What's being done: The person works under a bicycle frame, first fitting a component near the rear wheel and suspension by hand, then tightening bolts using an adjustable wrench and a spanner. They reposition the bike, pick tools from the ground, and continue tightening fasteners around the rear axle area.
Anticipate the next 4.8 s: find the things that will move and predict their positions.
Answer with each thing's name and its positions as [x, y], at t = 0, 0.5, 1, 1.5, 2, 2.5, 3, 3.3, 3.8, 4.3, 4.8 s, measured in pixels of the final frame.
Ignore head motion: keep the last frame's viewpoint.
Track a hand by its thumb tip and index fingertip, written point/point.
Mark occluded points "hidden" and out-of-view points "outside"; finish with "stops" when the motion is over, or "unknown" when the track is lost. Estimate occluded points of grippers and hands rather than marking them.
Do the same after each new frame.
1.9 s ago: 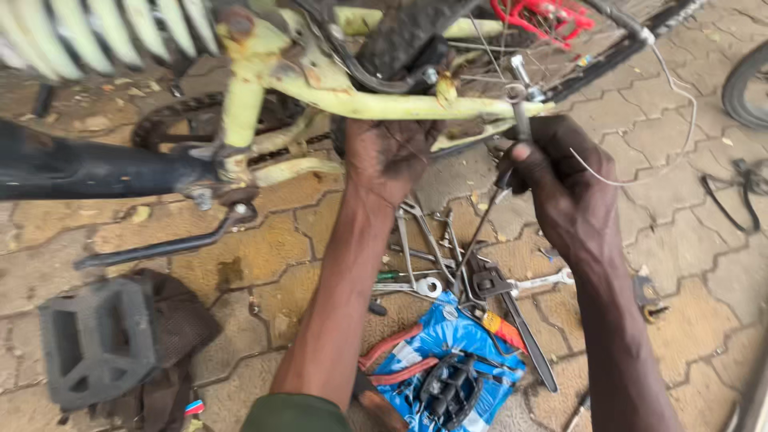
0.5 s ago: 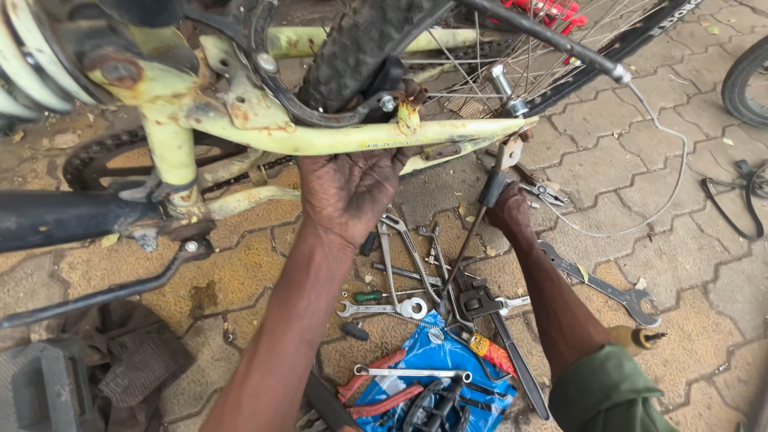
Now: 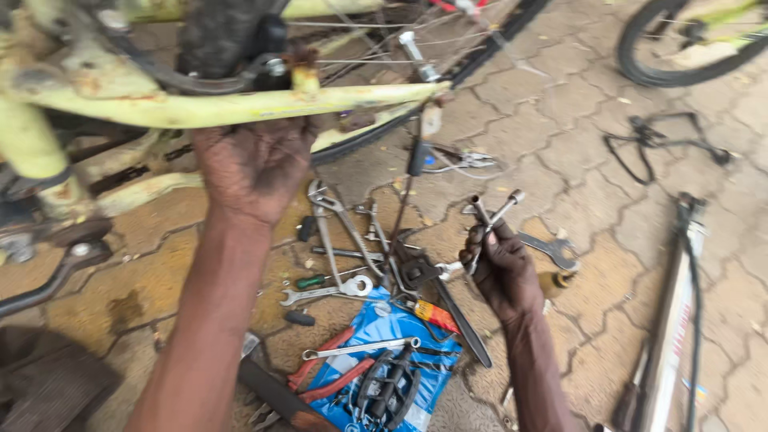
Y-shaped socket wrench: [490, 224] [429, 259] [434, 217] [368, 254] [338, 152] [312, 158] [333, 148] [329, 151] [321, 158] [335, 157] [338, 141]
left hand: [218, 86]/[265, 59] [227, 81]/[256, 68] [241, 83]/[261, 73] [240, 80]/[257, 75] [238, 80]/[268, 64] [217, 82]/[284, 34] [227, 104]/[269, 75] [246, 94]/[292, 63] [247, 81]/[286, 47] [245, 80]/[289, 53] [250, 79]/[283, 59]
right hand: [487, 236]/[479, 216] [434, 272]/[430, 256] [421, 201]/[408, 229] [364, 255]/[364, 242] [307, 139]/[309, 116] [280, 155]/[293, 100] [318, 155]/[327, 114] [330, 141]/[316, 133] [333, 167]/[324, 164] [327, 150]/[330, 130] [337, 130]/[320, 139]

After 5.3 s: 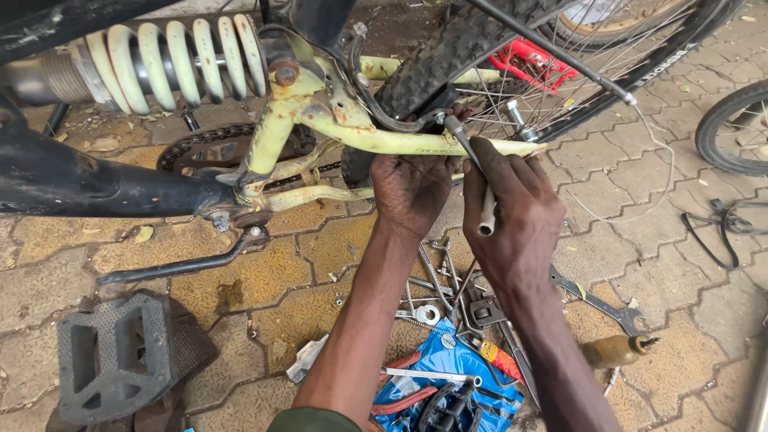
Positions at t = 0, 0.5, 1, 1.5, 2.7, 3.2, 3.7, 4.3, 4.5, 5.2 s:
Y-shaped socket wrench: [487, 178] [482, 188] [468, 174] [475, 178] [465, 178] [468, 174] [468, 174] [464, 167] [486, 242] [379, 377]
left hand: [400, 132]/[435, 120] [397, 129]/[421, 127] [413, 117]/[448, 94] [411, 114]/[453, 98] [421, 117]/[442, 96] [411, 120]/[444, 98] [387, 147]/[422, 119] [409, 143]/[430, 144] [386, 154]/[397, 142] [350, 124]/[336, 102]
right hand: [478, 170]/[481, 141] [470, 176]/[461, 132] [453, 134]/[461, 170] [467, 134]/[448, 165] [449, 143]/[464, 148] [452, 135]/[460, 162] [447, 145]/[458, 162] [443, 146]/[457, 158] [469, 208]/[473, 225] [364, 383]/[371, 365]

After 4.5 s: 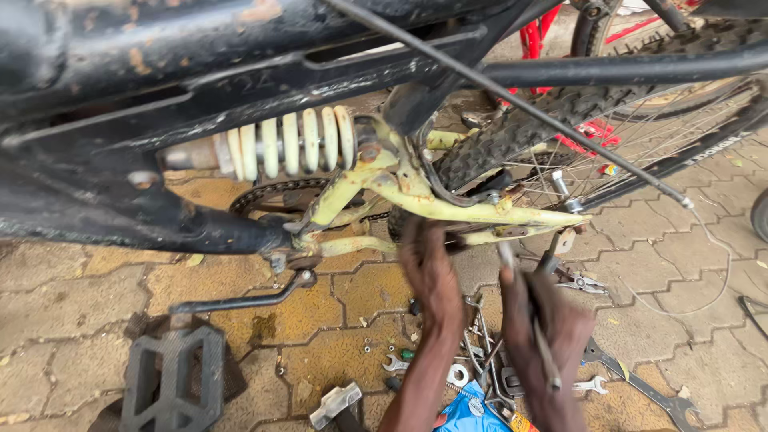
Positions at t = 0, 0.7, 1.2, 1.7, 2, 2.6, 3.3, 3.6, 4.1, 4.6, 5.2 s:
Y-shaped socket wrench: [530, 314] outside [406, 430] stops
silver tongue-and-groove pliers: [445, 297] [445, 297] [445, 297] [435, 327] [402, 342] [288, 243] [311, 234] [299, 231] [362, 250] [390, 280] [365, 281]
left hand: [438, 219]/[448, 208] [407, 189]/[396, 168] [398, 188]/[394, 182] [397, 187]/[397, 176] [364, 212]/[389, 203] [333, 301]/[356, 291] [349, 309]/[376, 308] [293, 291]/[337, 305] [304, 277]/[296, 241] [367, 183]/[405, 148] [384, 181]/[413, 152]
right hand: [514, 277]/[516, 293] outside/[395, 426] [430, 357]/[462, 335] [453, 368]/[465, 351] [412, 382]/[414, 384] [360, 273]/[338, 247] [415, 277]/[374, 263] [368, 269]/[339, 245] [414, 279]/[379, 265] [389, 286]/[370, 276] [366, 269]/[345, 251]

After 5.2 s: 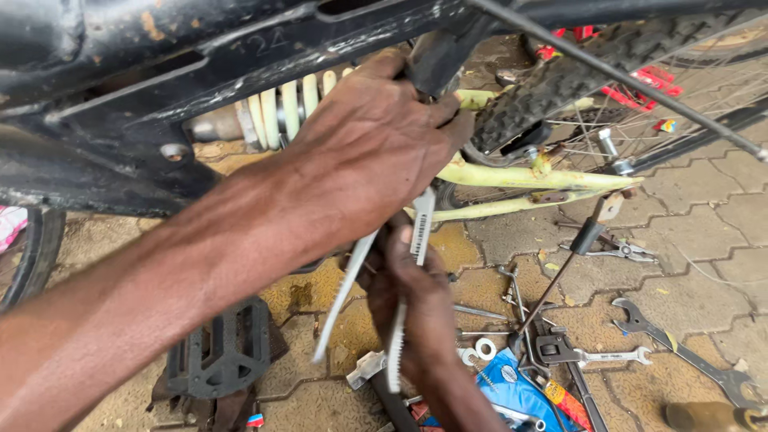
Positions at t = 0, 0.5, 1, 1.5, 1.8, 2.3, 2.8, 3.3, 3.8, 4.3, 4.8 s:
silver tongue-and-groove pliers: [394, 246] [443, 239] [420, 239] [389, 246] [433, 246] [392, 245] [418, 250] [407, 356] [413, 368] [419, 381] [461, 311]
left hand: [413, 145]/[444, 112] [413, 133]/[444, 108] [396, 130]/[434, 108] [410, 134]/[436, 114] [409, 131]/[444, 110] [399, 124]/[449, 100] [398, 130]/[456, 96] [451, 142]/[477, 118] [434, 144]/[429, 132] [433, 149]/[432, 135] [418, 156]/[431, 143]
right hand: [397, 236]/[375, 219] [445, 235]/[412, 223] [418, 237]/[398, 219] [407, 233]/[374, 207] [434, 228]/[400, 220] [408, 228]/[379, 213] [427, 264]/[398, 251] [403, 378]/[408, 352] [403, 383]/[413, 345] [402, 396]/[420, 356] [446, 374]/[475, 308]

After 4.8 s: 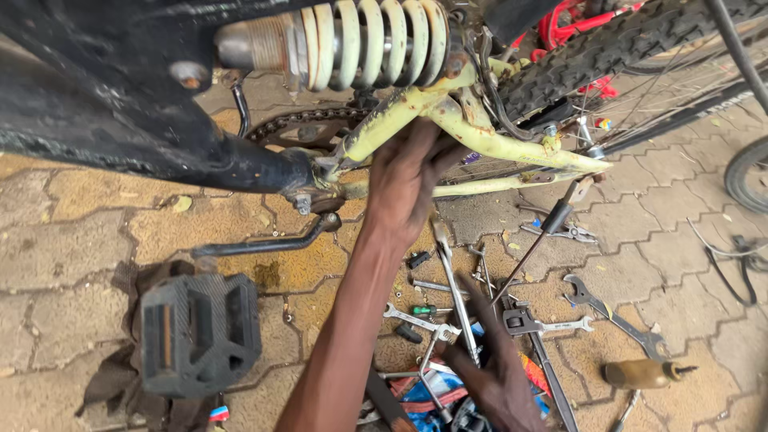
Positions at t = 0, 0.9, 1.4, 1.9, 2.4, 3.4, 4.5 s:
silver tongue-and-groove pliers: [455, 288] [436, 214] [417, 193] [460, 198] [425, 238] [493, 330] [486, 317]
left hand: [430, 125]/[441, 112] [420, 172]/[423, 192] [384, 198]/[383, 190] [417, 229]/[417, 207] [402, 214]/[389, 184] [453, 136]/[450, 144] [450, 129]/[445, 117]
right hand: [439, 350]/[465, 285] [435, 277]/[421, 239] [428, 235]/[414, 191] [485, 229]/[455, 203] [435, 286]/[439, 264] [468, 378]/[469, 358] [492, 336]/[496, 338]

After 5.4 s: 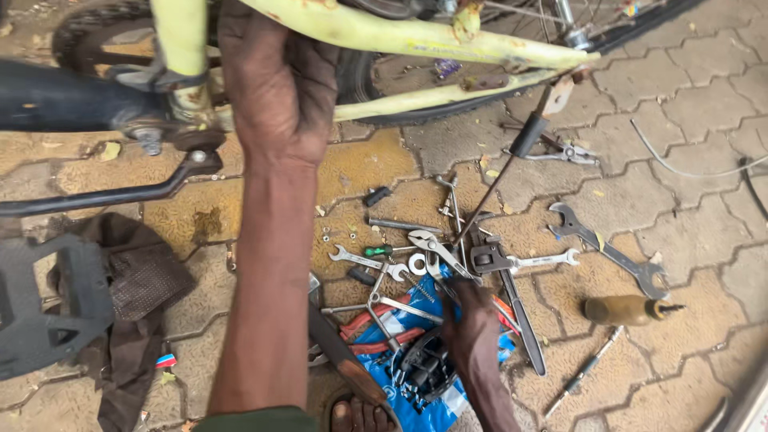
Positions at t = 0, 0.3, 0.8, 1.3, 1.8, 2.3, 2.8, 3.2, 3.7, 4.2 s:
silver tongue-and-groove pliers: [445, 264] [443, 264] [459, 250] [490, 225] [277, 155] [276, 111] [297, 113] [334, 119] [287, 111] [329, 120]
left hand: [284, 3]/outside [271, 5]/outside outside outside [303, 146]/[337, 130] [260, 188]/[286, 184] [225, 198]/[270, 184] [293, 292]/[315, 226] [169, 213]/[252, 174] [191, 225]/[276, 201]
right hand: [441, 294]/[447, 282] [452, 309]/[473, 263] [444, 285]/[441, 280] [480, 274]/[486, 246] [229, 203]/[238, 154] [224, 151]/[262, 89] [259, 137]/[269, 83] [325, 142]/[282, 113] [255, 118]/[249, 94] [308, 139]/[284, 118]

